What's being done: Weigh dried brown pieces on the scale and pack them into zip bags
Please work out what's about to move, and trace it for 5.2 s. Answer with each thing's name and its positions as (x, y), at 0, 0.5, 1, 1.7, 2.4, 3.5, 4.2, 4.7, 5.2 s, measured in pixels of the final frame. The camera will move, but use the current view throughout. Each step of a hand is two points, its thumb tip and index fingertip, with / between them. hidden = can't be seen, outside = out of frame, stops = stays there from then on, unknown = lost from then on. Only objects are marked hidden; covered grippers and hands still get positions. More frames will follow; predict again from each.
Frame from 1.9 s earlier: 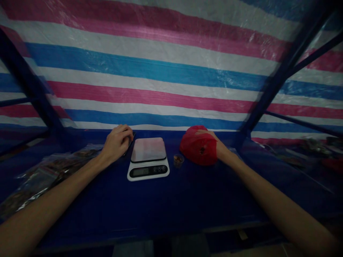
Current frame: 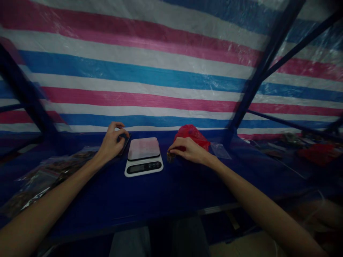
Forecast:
small clear plastic cup: (171, 156) (171, 156) (171, 156) (171, 156) (171, 156) (171, 156) (172, 153) (145, 147) (144, 147)
red plastic bag: (192, 139) (190, 144) (188, 146) (190, 143) stops
left hand: (122, 138)/(128, 138) (121, 138)/(127, 137) (117, 136)/(123, 136) (119, 136)/(125, 136) (122, 137)/(128, 137) (123, 140)/(127, 144) (126, 140)/(130, 145) (122, 139)/(126, 144) (119, 135)/(126, 131)
right hand: (170, 153)/(168, 154) (196, 137)/(190, 136) (188, 136)/(184, 137) (172, 143)/(172, 143) (169, 154)/(169, 150) (165, 174)/(160, 164) (171, 160)/(166, 140) (144, 151)/(140, 130) (221, 141)/(215, 135)

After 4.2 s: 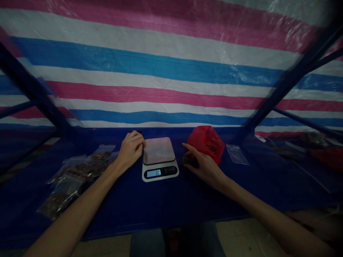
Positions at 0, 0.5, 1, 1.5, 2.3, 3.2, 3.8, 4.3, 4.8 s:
small clear plastic cup: (188, 158) (162, 152) (162, 154) (162, 154) (162, 154) (160, 153) (161, 147) stops
clear zip bag: (237, 154) (237, 154) (237, 154) (249, 162) (158, 212) (148, 144) (152, 151) stops
left hand: (141, 142)/(145, 148) (137, 142)/(141, 147) (134, 138)/(141, 134) (113, 193)/(123, 187) (152, 215)/(170, 193) (147, 148)/(153, 136) (152, 146)/(153, 144) (154, 150)/(156, 144) (153, 151)/(155, 143)
right hand: (187, 165)/(183, 144) (160, 155)/(155, 133) (240, 144)/(233, 137) (253, 155)/(253, 152) (169, 234)/(155, 235) (159, 147)/(160, 136) (158, 153)/(158, 143) (156, 154)/(162, 143) (156, 155)/(157, 144)

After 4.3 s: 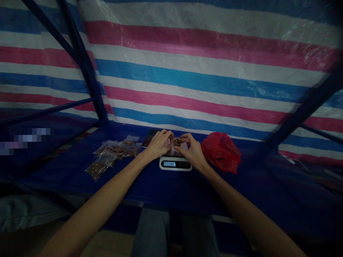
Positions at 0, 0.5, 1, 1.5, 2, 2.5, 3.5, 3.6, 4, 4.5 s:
small clear plastic cup: (177, 143) (176, 144) (174, 143) (171, 141) (198, 161) (196, 154) hidden hidden hidden hidden
clear zip bag: (171, 146) (169, 147) (168, 147) (169, 146) (168, 145) (167, 142) (180, 144) (182, 139) (183, 143) (183, 146)
left hand: (171, 146)/(174, 140) (171, 146)/(173, 140) (172, 148)/(173, 141) (172, 144)/(173, 138) (173, 134)/(176, 134) (172, 133)/(171, 134) (188, 132)/(183, 133) (185, 127)/(182, 130) (179, 133)/(180, 135) (186, 136)/(184, 137)
right hand: (174, 147)/(180, 140) (173, 149)/(175, 140) (172, 148)/(171, 139) (178, 142)/(164, 135) (197, 163)/(198, 160) (196, 156)/(200, 159) (186, 136)/(183, 140) (186, 129)/(183, 134) (189, 134)/(187, 139) (185, 136)/(182, 136)

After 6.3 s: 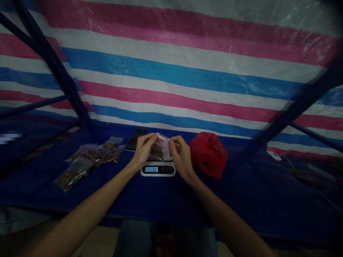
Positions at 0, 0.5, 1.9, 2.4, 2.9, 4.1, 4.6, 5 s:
clear zip bag: (160, 148) (146, 140) hidden hidden hidden (114, 150) (114, 147) (131, 142)
left hand: (159, 135)/(161, 142) (148, 126)/(147, 136) (131, 140)/(132, 143) (127, 139)/(122, 140) (132, 131)/(135, 132) (121, 127)/(119, 125) (124, 137)/(127, 138) (137, 142)/(138, 138)
right hand: (170, 141)/(170, 146) (163, 149)/(164, 154) (206, 152)/(213, 155) (208, 150)/(216, 151) (220, 140)/(222, 123) (222, 142)/(215, 141) (218, 142)/(210, 141) (191, 143)/(182, 135)

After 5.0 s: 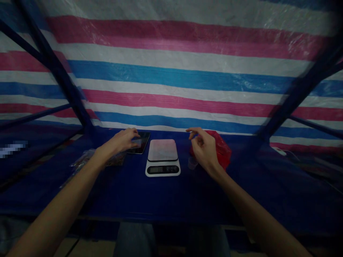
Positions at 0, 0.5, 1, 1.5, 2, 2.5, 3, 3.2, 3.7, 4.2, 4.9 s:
clear zip bag: (134, 143) (145, 138) (168, 145) (168, 150) (170, 150) (169, 150) (167, 151) (167, 150) (170, 134) (229, 145) (220, 144)
left hand: (140, 144)/(141, 139) (147, 132)/(148, 133) (169, 147)/(173, 141) (172, 147)/(167, 150) (173, 149)/(170, 151) (168, 145)/(165, 152) (163, 145)/(158, 152) (162, 141)/(160, 148) (154, 128)/(154, 141) (158, 132)/(160, 140) (155, 131)/(157, 139)
right hand: (194, 139)/(184, 131) (174, 137)/(168, 141) (174, 136)/(172, 138) (166, 144)/(169, 147) (168, 143)/(172, 149) (166, 143)/(170, 146) (169, 145)/(171, 148) (170, 141)/(174, 143) (177, 132)/(174, 135) (235, 142)/(235, 143) (215, 138)/(214, 141)

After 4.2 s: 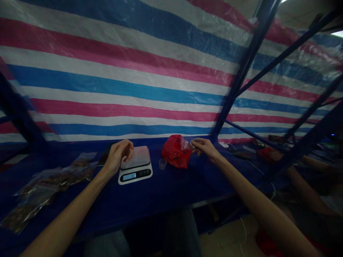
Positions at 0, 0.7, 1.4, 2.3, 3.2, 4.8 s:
clear zip bag: (188, 145) (183, 145) (183, 144) (184, 142) (143, 190) (106, 190)
left hand: (130, 142)/(133, 149) (127, 141)/(130, 148) (125, 140)/(128, 146) (125, 141)/(128, 146) (136, 182)/(136, 183) (106, 198)/(108, 193)
right hand: (191, 142)/(192, 143) (179, 141)/(179, 143) (182, 139)/(183, 144) (187, 136)/(185, 138) (144, 194)/(150, 178) unknown

